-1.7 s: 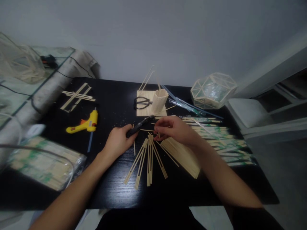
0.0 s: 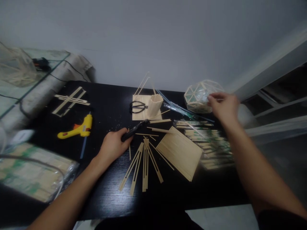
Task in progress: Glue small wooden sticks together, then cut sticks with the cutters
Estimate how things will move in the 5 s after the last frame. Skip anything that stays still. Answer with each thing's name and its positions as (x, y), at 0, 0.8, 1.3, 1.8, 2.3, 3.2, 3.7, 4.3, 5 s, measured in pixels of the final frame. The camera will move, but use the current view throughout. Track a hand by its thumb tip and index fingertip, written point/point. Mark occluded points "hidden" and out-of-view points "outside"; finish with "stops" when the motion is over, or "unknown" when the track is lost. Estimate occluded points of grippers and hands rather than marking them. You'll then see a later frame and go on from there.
left hand: (132, 136)/(127, 140) (131, 131)/(128, 137) (130, 133)/(128, 137) (130, 137)/(131, 132) (130, 137)/(131, 133) stops
right hand: (207, 97)/(208, 98) (149, 125)/(149, 117) (147, 129)/(148, 122) (144, 131)/(147, 127) stops

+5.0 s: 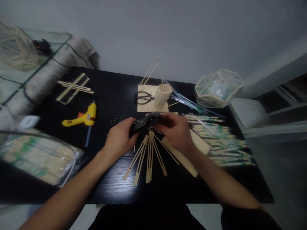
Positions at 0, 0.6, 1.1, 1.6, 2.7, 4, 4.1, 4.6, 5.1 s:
black cutters: (144, 123) (144, 122) (144, 122) (144, 123) (144, 123) (144, 123) (144, 123) (136, 116) (133, 116)
left hand: (137, 130)/(137, 127) (137, 130)/(137, 127) (137, 130)/(136, 128) (137, 130)/(136, 128) (135, 131)/(133, 132) (134, 130)/(135, 126) (134, 131)/(134, 129) (141, 124)/(136, 132) (142, 124)/(138, 130)

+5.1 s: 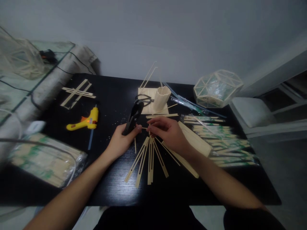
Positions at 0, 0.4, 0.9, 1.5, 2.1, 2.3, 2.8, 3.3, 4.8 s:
left hand: (142, 126)/(139, 132) (142, 126)/(143, 130) (144, 128)/(142, 130) (144, 130)/(141, 130) (145, 132)/(143, 131) (144, 130)/(142, 130) (139, 125)/(137, 126) (138, 125)/(137, 126) (136, 128)/(131, 133)
right hand: (147, 128)/(148, 124) (149, 125)/(154, 124) (147, 130)/(152, 127) (155, 124)/(154, 123) (150, 134)/(148, 132) (154, 131)/(148, 128) (155, 129)/(151, 123) (156, 132)/(152, 128) (160, 133)/(159, 132)

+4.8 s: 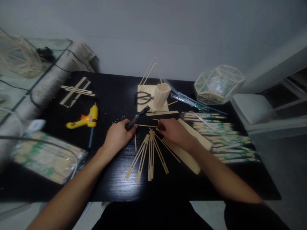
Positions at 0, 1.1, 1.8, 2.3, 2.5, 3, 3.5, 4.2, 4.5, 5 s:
black cutters: (137, 118) (122, 111) (123, 112) (122, 112) (117, 111) (123, 117) (128, 114) (141, 120) stops
thin wooden stick: (135, 141) (135, 128) (137, 127) (137, 125) (137, 124) (140, 125) (158, 126) hidden hidden hidden
left hand: (136, 126)/(131, 130) (138, 120)/(134, 122) (139, 121)/(136, 123) (139, 121)/(135, 123) (136, 119)/(135, 120) (139, 121)/(139, 124) (140, 120)/(136, 130) (136, 126)/(136, 122) (135, 127)/(136, 122) (135, 128)/(135, 125)
right hand: (160, 130)/(159, 130) (137, 145)/(140, 139) (137, 146)/(139, 140) (140, 140)/(143, 132) (145, 131)/(142, 130) (145, 132)/(143, 130) (159, 110)/(158, 117) (152, 118)/(151, 120) stops

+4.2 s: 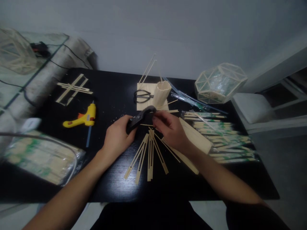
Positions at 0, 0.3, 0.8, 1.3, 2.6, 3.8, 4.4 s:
left hand: (135, 125)/(135, 121) (134, 127)/(135, 121) (134, 128)/(134, 124) (134, 128)/(135, 125) (135, 129)/(136, 125) (136, 130)/(138, 124) (134, 132)/(133, 132)

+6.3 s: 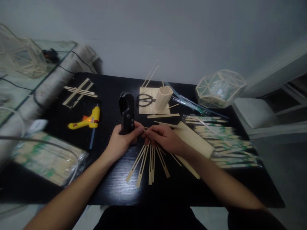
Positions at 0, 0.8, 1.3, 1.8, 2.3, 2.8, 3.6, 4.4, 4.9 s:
black cutters: (127, 117) (130, 116) (135, 118) (135, 119) (133, 119) (137, 120) (130, 117) (131, 119) (133, 118)
thin wooden stick: (146, 130) (146, 138) (148, 140) (147, 146) (147, 151) (146, 157) (147, 135) stops
left hand: (144, 128)/(142, 129) (144, 128)/(140, 131) (146, 129)/(143, 133) (147, 130)/(143, 133) (147, 130)/(144, 133) (147, 137)/(145, 137) (146, 130)/(144, 130) (149, 134)/(142, 131) (150, 136)/(146, 131)
right hand: (145, 131)/(143, 138) (143, 135)/(150, 133) (143, 137)/(147, 137) (142, 139)/(141, 141) (142, 138)/(141, 142) (141, 142)/(140, 147) (144, 133)/(144, 134) (146, 129)/(146, 129) (148, 129)/(148, 125)

